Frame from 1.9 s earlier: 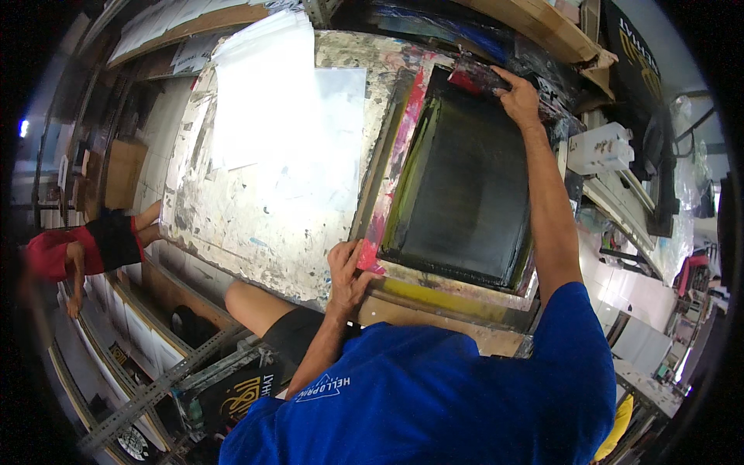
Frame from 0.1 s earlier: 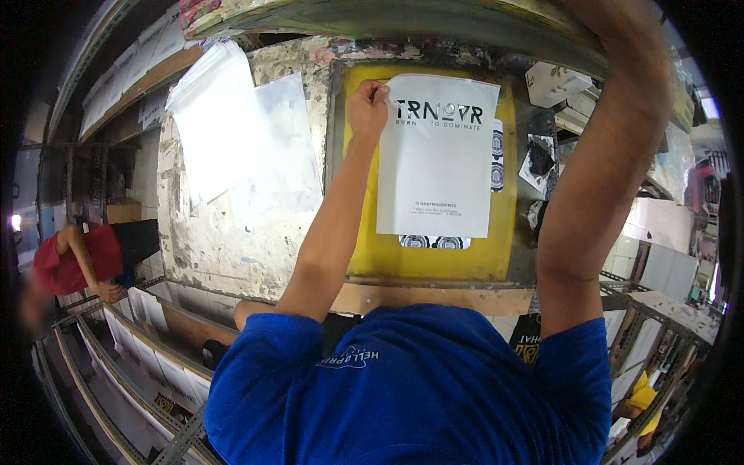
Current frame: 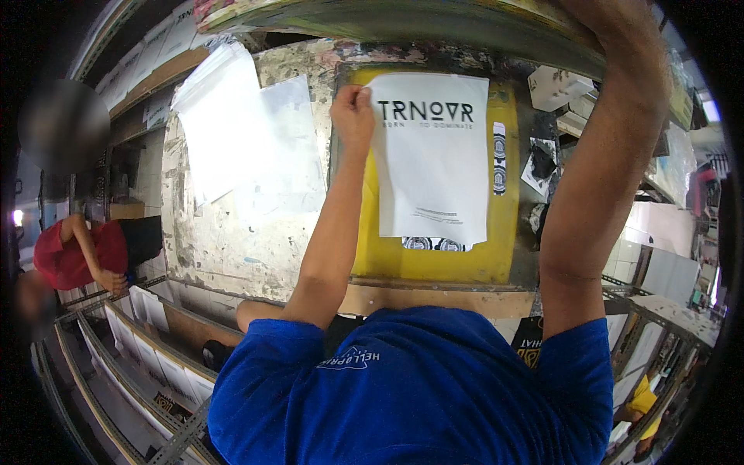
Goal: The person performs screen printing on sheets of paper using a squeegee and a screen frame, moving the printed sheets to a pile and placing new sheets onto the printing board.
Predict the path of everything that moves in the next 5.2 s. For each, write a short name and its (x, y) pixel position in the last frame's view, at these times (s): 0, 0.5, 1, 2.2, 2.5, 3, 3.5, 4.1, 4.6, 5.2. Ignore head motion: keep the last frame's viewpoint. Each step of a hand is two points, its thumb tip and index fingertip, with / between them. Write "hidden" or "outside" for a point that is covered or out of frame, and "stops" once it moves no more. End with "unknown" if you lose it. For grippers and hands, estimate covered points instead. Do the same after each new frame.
wooden screen printing frame: (418, 21) (437, 15) (442, 10) (439, 16) (441, 20) (432, 28) (439, 150) (429, 151) stops
red ink-stained squeegee: hidden hidden hidden hidden hidden hidden (410, 229) (439, 198) (440, 74) (445, 77)
white sheet: (430, 159) (281, 195) (154, 272) (113, 356) (113, 356) (113, 356) hidden hidden hidden hidden
white sheet: (287, 142) (287, 142) (287, 142) (439, 153) (443, 161) (440, 161) hidden hidden hidden hidden
left hand: (372, 89)/(370, 91) (221, 179)/(222, 180) (281, 194)/(267, 183) (441, 207)/(451, 176) (442, 217)/(453, 186) (445, 217)/(454, 183) (372, 247)/(330, 207) (374, 257)/(347, 230) (374, 262)/(346, 236) (375, 264)/(346, 235)
right hand: outside outside outside outside outside outside (448, 217)/(431, 180) (442, 207)/(428, 169) (442, 83)/(427, 47) (441, 80)/(424, 61)

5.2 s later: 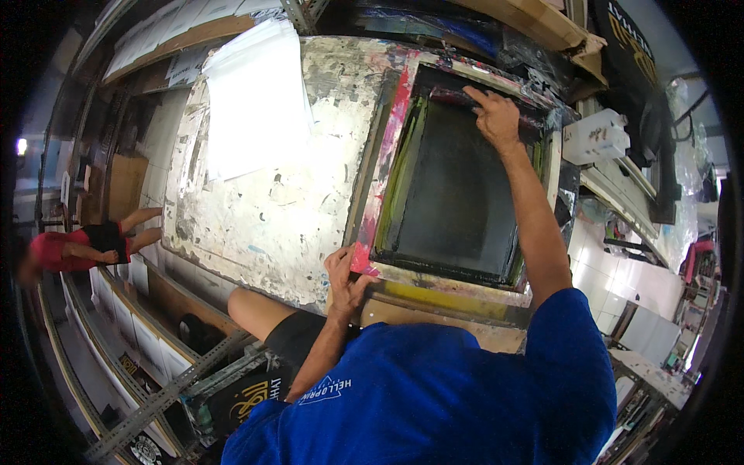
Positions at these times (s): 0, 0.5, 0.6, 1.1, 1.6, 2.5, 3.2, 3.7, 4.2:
wooden screen printing frame: (459, 180) (465, 176) (464, 176) (473, 173) (470, 174) (462, 175) (468, 175) (490, 119) (509, 118)
red ink-stained squeegee: (486, 109) (485, 136) (484, 137) (473, 258) (472, 244) (487, 115) (486, 79) stops
left hand: (382, 279)/(358, 245) (377, 270)/(356, 242) (377, 270)/(357, 242) (376, 265)/(351, 239) (376, 269)/(354, 242) (378, 272)/(354, 247) (377, 271)/(351, 244) (406, 228)/(388, 217) (396, 219)/(392, 218)
right hand: (478, 111)/(467, 88) (476, 139)/(466, 114) (476, 141)/(466, 116) (465, 271)/(457, 238) (468, 247)/(464, 219) (482, 125)/(472, 85) (495, 150)/(490, 90) (578, 254)/(597, 204) (582, 243)/(606, 193)

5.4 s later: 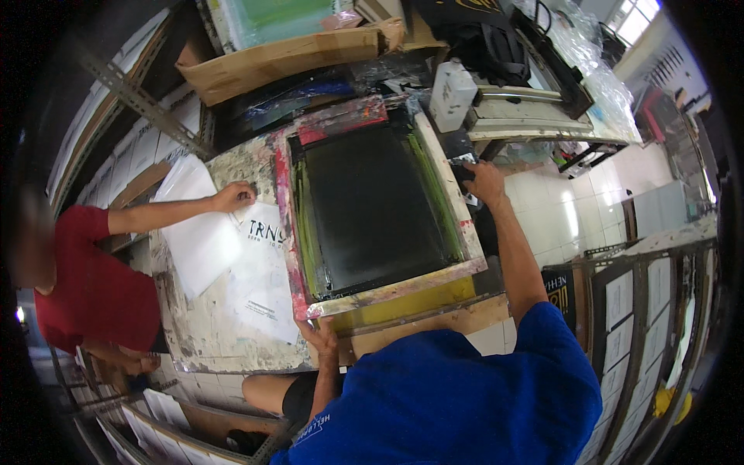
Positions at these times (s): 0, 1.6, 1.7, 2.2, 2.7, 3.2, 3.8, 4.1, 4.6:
plastic squeeze bottle: hidden (412, 168) (417, 163) (424, 154) (476, 77) hidden hidden hidden hidden
left hand: (327, 314)/(302, 304) (344, 310)/(311, 299) (346, 306)/(312, 294) (350, 302)/(311, 290) (351, 307)/(313, 296) stops
right hand: (470, 181)/(469, 164) (436, 160)/(413, 147) (440, 162)/(412, 144) (443, 147)/(425, 131) (454, 84)/(475, 77) (412, 191)/(405, 161) (352, 168)/(360, 147) (371, 165)/(381, 147) (349, 198)/(352, 177)

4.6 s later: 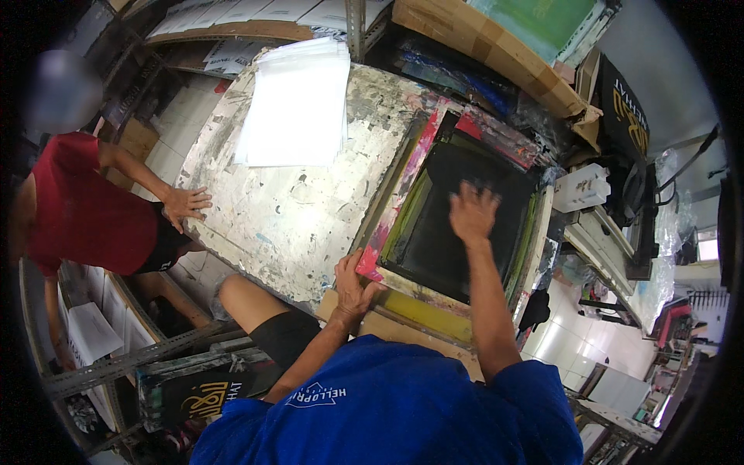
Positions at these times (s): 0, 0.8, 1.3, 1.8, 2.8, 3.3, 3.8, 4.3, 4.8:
right hand: (455, 197)/(468, 183) (458, 218)/(478, 212) (457, 238)/(478, 232) (463, 260)/(482, 251) (439, 179)/(441, 163) (489, 268)/(502, 249) (475, 272)/(493, 253) (436, 162)/(445, 149) (496, 193)/(511, 189)

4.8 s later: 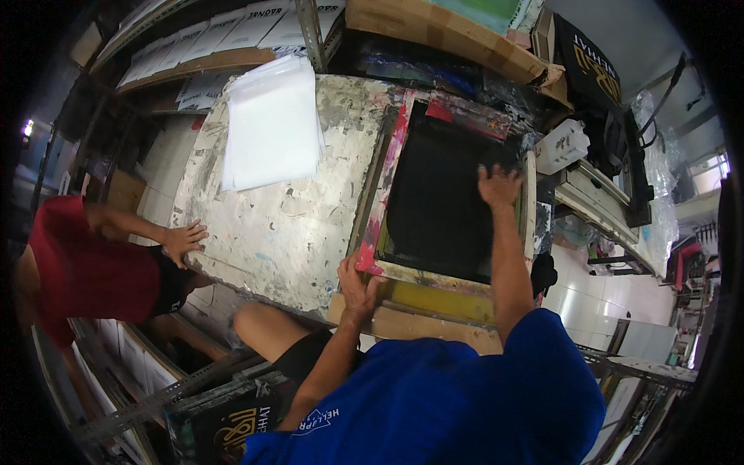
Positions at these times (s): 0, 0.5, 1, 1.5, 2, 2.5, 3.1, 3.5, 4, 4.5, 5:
right hand: (478, 170)/(493, 164) (462, 280)/(457, 260) (443, 168)/(450, 154) (466, 211)/(480, 198) (486, 259)/(489, 242) (513, 174)/(512, 158) (506, 172)/(516, 171) (505, 181)/(509, 172) (429, 148)/(428, 140) (523, 183)/(526, 178) (544, 271)/(553, 256)

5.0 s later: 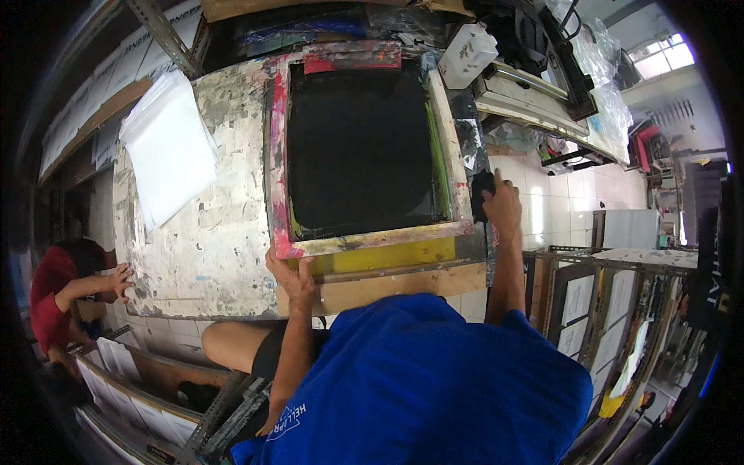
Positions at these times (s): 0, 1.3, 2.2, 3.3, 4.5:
red ink-stained squeegee: (352, 58) (342, 124) (349, 73) (364, 76) (347, 57)
left hand: (306, 252)/(278, 239) (325, 253)/(287, 235) (327, 255)/(289, 237) (327, 256)/(288, 239) (315, 259)/(285, 242)
right hand: (491, 190)/(497, 172) (358, 137)/(338, 90) (356, 88)/(346, 50) (380, 95)/(364, 54) (352, 62)/(348, 30)

